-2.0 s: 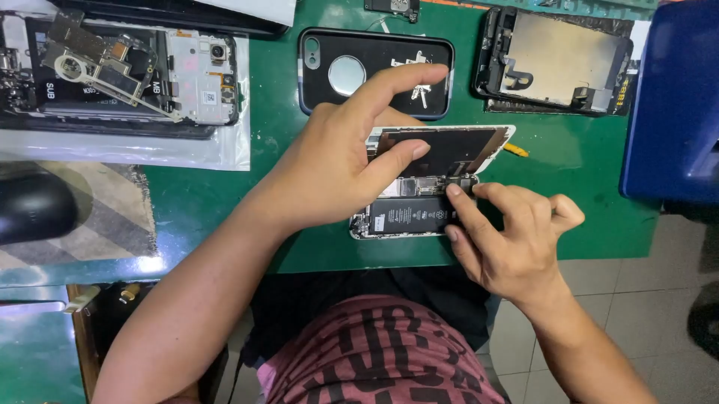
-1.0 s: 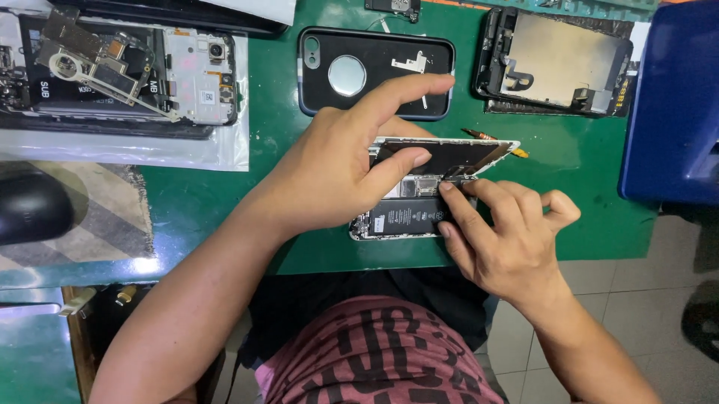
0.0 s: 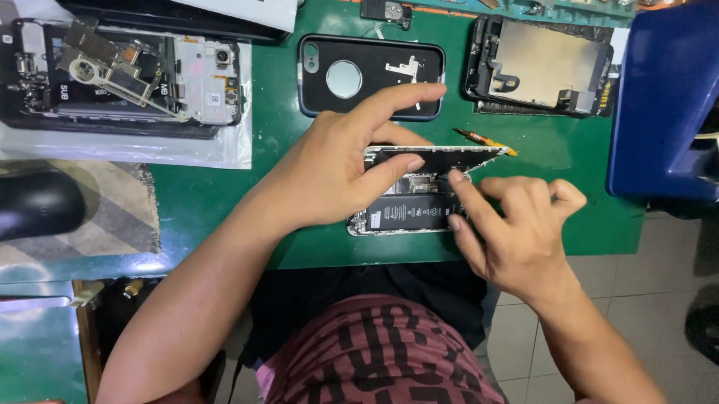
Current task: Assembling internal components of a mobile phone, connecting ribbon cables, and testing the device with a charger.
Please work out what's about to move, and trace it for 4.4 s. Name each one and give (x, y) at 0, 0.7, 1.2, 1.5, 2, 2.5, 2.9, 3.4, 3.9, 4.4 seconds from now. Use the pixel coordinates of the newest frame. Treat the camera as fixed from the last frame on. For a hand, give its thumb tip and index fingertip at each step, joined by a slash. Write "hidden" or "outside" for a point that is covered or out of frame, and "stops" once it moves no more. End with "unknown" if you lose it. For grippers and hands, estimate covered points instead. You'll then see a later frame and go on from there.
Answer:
white smartphone with opening screen: (420, 193) (412, 194) (412, 196) (411, 195) (416, 201) (416, 204) (419, 208) (429, 213) (430, 205) (430, 206)
left hand: (415, 164)/(435, 90) (408, 170)/(436, 100) (408, 176)/(438, 103) (408, 177)/(438, 104) (414, 184)/(443, 106) (413, 184)/(442, 105) (414, 189)/(447, 110) (420, 218)/(449, 137) (362, 256)/(367, 233) (371, 255)/(372, 236)
right hand: (454, 213)/(456, 176) (440, 219)/(438, 185) (437, 217)/(436, 186) (436, 216)/(433, 187) (445, 222)/(440, 191) (445, 217)/(437, 186) (445, 224)/(440, 189) (478, 200)/(469, 187) (483, 195)/(474, 185) (488, 199)/(478, 185)

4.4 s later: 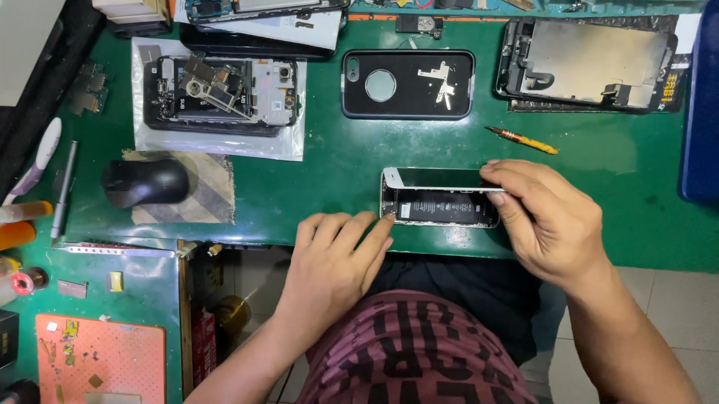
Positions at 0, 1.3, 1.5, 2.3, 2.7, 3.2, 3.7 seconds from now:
white smartphone with opening screen: (442, 196) (438, 196) (438, 196) (443, 197) (444, 200) (448, 201) (455, 207)
left hand: (388, 238)/(389, 220) (393, 235)/(391, 221) (380, 210)/(372, 186) (383, 194)/(412, 126) (381, 225)/(416, 149) (407, 230)/(416, 155) (408, 236)/(417, 155)
right hand: (496, 191)/(487, 177) (492, 195)/(488, 177) (492, 198)/(486, 179) (469, 232)/(476, 193) (470, 232)/(480, 191) (471, 233)/(489, 191) outside

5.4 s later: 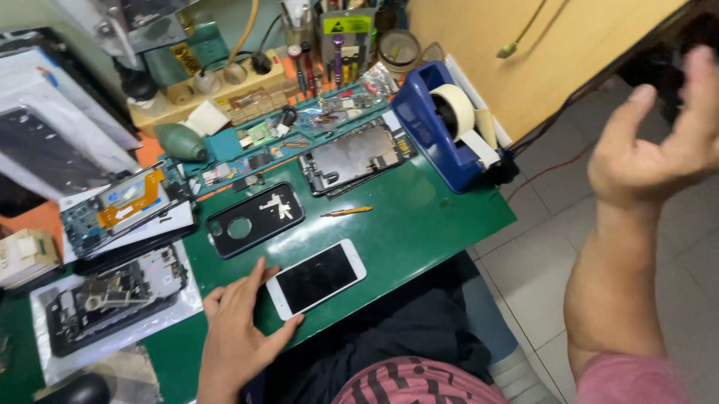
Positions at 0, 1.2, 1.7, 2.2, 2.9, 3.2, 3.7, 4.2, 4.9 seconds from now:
black multi-head charging cable with blue LED: hidden hidden hidden (586, 200) (455, 209) (455, 220) (452, 216) (444, 210) (438, 211)
right hand: (655, 89)/(704, 53) outside/(701, 47) unknown

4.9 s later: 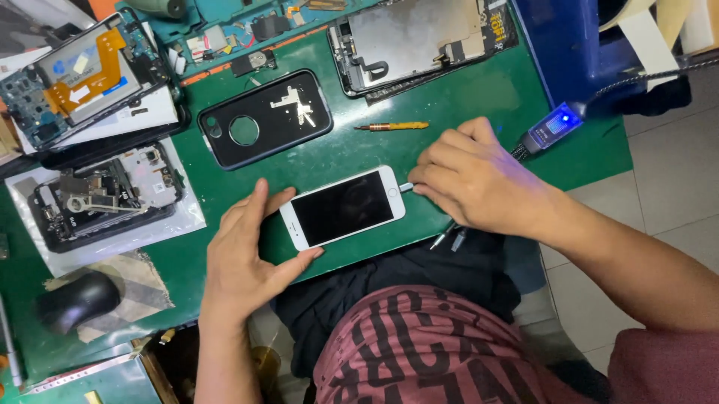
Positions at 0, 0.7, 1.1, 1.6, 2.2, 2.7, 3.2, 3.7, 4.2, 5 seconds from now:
white smartphone with opening screen: (343, 209) (333, 225) (332, 227) (333, 226) (331, 220) (330, 224) (327, 228) (332, 221) (321, 228) (322, 229)
left hand: (319, 247)/(259, 183) (312, 264)/(247, 187) (313, 266)/(245, 188) (311, 268)/(249, 189) (310, 262)/(252, 184) (310, 265)/(252, 186) (310, 265)/(252, 188) (310, 260)/(259, 191) (305, 259)/(260, 204) (304, 260)/(263, 208)
right hand: (413, 184)/(416, 180) (374, 171)/(376, 161) (368, 165)/(372, 160) (372, 171)/(369, 170) (366, 166)/(369, 164) (365, 180)/(366, 177) (349, 256)/(345, 190) (361, 244)/(350, 180) (344, 241)/(337, 186) (348, 241)/(335, 185)

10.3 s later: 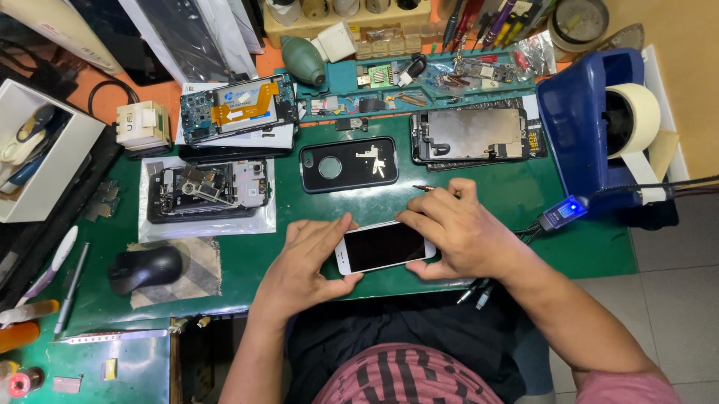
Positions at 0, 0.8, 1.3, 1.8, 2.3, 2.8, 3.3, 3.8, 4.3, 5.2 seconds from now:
black multi-head charging cable with blue LED: (539, 224) (539, 224) (540, 227) (560, 222) stops
left hand: (358, 273)/(350, 214) (359, 273)/(347, 212) (358, 275)/(343, 210) (357, 278)/(343, 208) (362, 286)/(342, 205) (354, 248)/(356, 226) (349, 233)/(351, 222) (349, 233)/(349, 223) (358, 237)/(346, 222) (358, 237)/(347, 223)
right hand: (402, 263)/(401, 216) (403, 266)/(402, 217) (441, 251)/(441, 238) (454, 243)/(466, 239) (422, 271)/(417, 226) (421, 227)/(411, 213) (382, 278)/(387, 232) (373, 289)/(378, 239) (367, 288)/(379, 236) (397, 242)/(403, 239)

